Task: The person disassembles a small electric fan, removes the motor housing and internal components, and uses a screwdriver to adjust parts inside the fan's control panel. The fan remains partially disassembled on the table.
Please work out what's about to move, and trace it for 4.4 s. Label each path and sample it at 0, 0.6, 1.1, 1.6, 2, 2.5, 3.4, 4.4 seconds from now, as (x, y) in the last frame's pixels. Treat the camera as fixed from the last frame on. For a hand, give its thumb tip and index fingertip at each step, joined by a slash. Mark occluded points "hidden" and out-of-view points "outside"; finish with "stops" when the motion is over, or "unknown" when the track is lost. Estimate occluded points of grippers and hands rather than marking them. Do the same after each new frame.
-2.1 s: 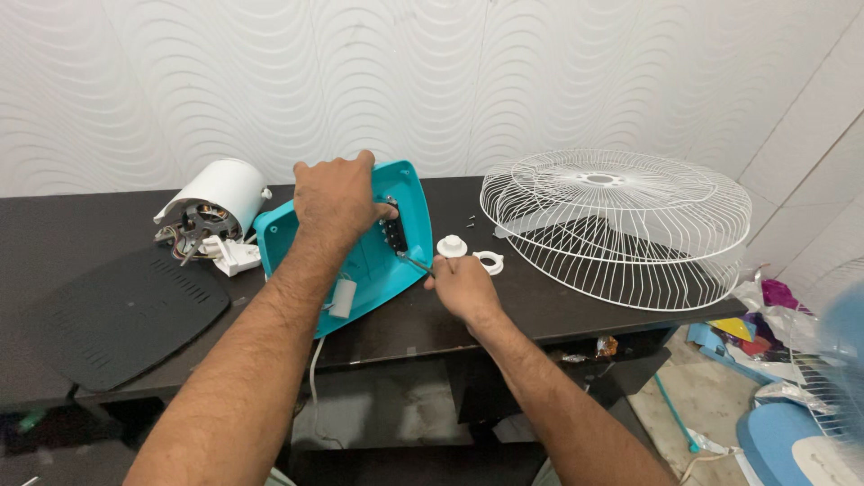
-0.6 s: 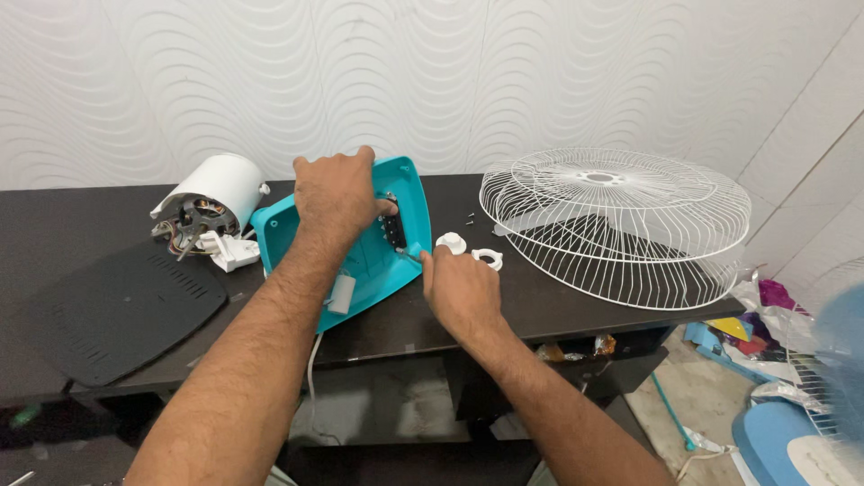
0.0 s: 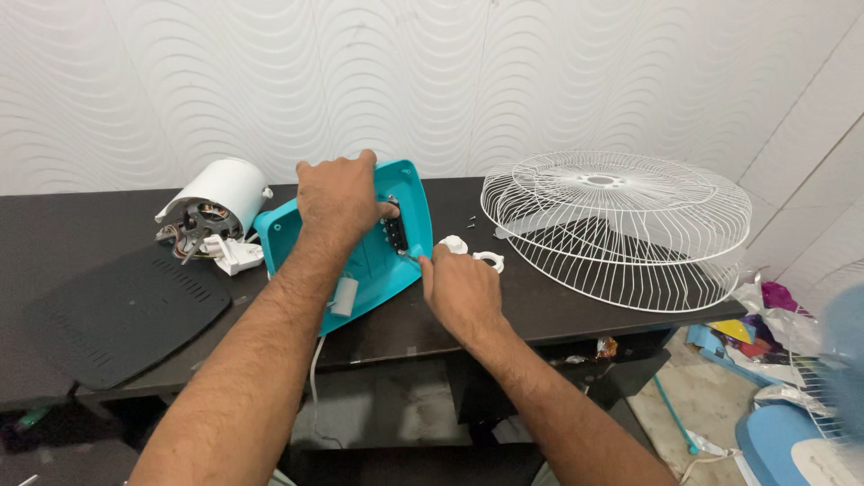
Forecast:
green-handled screwdriver: (425, 266) (434, 263) (433, 262) (427, 269) (427, 268) (449, 259) (429, 276) (424, 299)
right hand: (420, 262)/(440, 269) (428, 271)/(443, 267) (430, 265)/(447, 263) (427, 269)/(440, 284) (426, 267)/(439, 268) (443, 266)/(443, 264) (433, 290)/(433, 275) (415, 305)/(425, 308)

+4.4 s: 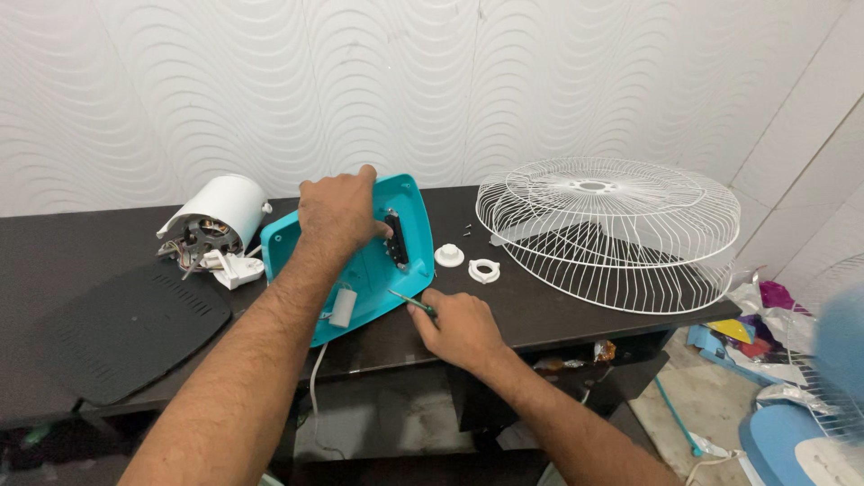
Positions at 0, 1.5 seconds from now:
green-handled screwdriver: (423, 306) (466, 273)
left hand: (388, 239)/(366, 192) (361, 328)/(345, 299)
right hand: (414, 312)/(423, 315) (451, 271)/(457, 288)

